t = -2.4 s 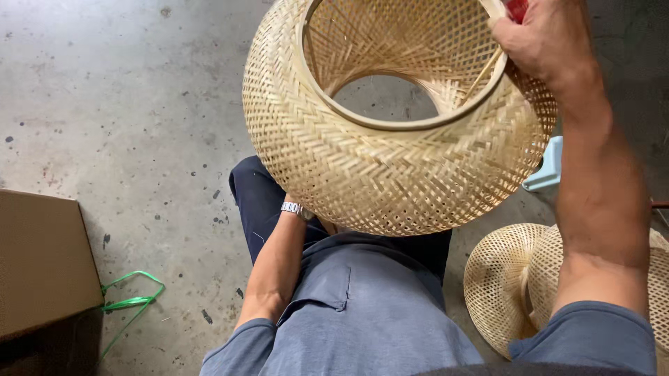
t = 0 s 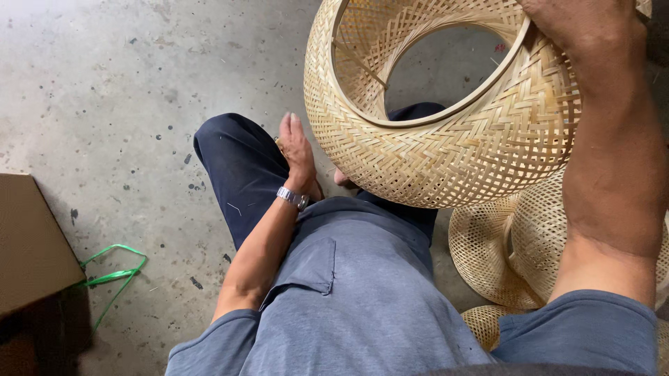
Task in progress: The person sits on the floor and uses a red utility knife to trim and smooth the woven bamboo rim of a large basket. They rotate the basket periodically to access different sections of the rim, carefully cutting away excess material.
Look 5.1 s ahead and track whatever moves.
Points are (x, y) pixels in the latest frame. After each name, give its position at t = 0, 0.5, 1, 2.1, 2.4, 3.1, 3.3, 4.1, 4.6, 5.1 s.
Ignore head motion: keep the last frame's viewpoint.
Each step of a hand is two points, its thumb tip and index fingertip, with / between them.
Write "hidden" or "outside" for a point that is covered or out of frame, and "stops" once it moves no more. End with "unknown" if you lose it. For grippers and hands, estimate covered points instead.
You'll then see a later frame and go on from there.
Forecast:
large woven bamboo basket: hidden (467, 80) (399, 73) (380, 67) (376, 67) (364, 61) stops
knife with red wrapping: hidden hidden hidden (453, 146) (450, 146) (443, 145) (444, 147) (441, 141) (449, 145) (445, 147)
left hand: (299, 115)/(299, 113) (456, 163)/(441, 128) (433, 125)/(430, 121) (414, 129)/(416, 111) (413, 129)/(416, 109) (413, 126)/(411, 113) (414, 127)/(413, 112) (416, 128)/(414, 112) (413, 124)/(413, 110) (408, 126)/(412, 103)

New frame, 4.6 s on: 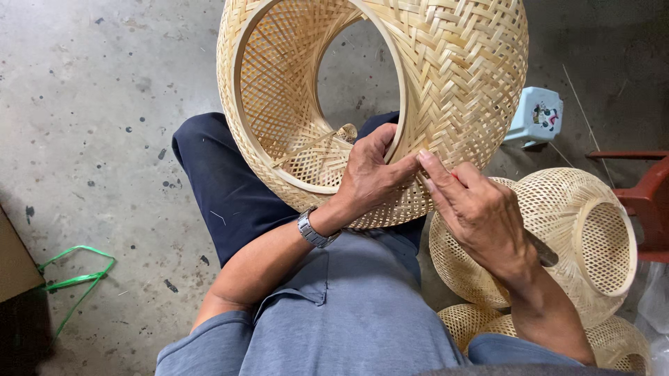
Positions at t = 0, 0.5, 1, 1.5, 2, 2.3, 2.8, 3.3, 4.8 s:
large woven bamboo basket: (375, 89) (375, 89) (371, 88) (371, 90) (379, 92) (382, 92) (386, 92) (386, 95) (391, 95)
knife with red wrapping: (457, 178) (454, 180) (441, 176) (471, 163) (547, 135) (516, 159) (503, 163) (506, 160) (516, 135)
left hand: (419, 153)/(418, 139) (415, 155)/(418, 132) (418, 154)/(421, 131) (415, 151)/(418, 129) (398, 131)/(405, 130) (379, 110)/(394, 116) (399, 154)/(389, 74) (393, 163)/(384, 90) (390, 164)/(387, 102)
right hand: (429, 188)/(422, 152) (435, 186)/(454, 131) (426, 183)/(430, 137) (462, 161)/(466, 130) (539, 129)/(555, 111) (508, 146)/(510, 134) (496, 159)/(495, 148) (493, 158)/(507, 127) (494, 123)/(497, 90)

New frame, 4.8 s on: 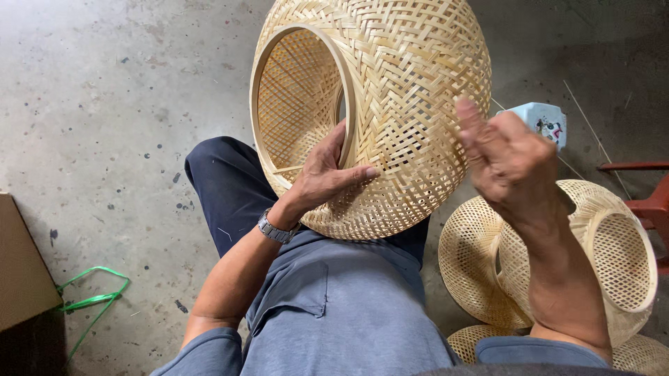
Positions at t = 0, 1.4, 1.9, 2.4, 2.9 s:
knife with red wrapping: (488, 141) (480, 149) (474, 147) (465, 153) (468, 159)
right hand: (468, 131)/(465, 100) (455, 152)/(452, 121) (456, 160)/(466, 103) (448, 168)/(449, 111) (442, 164)/(435, 131)

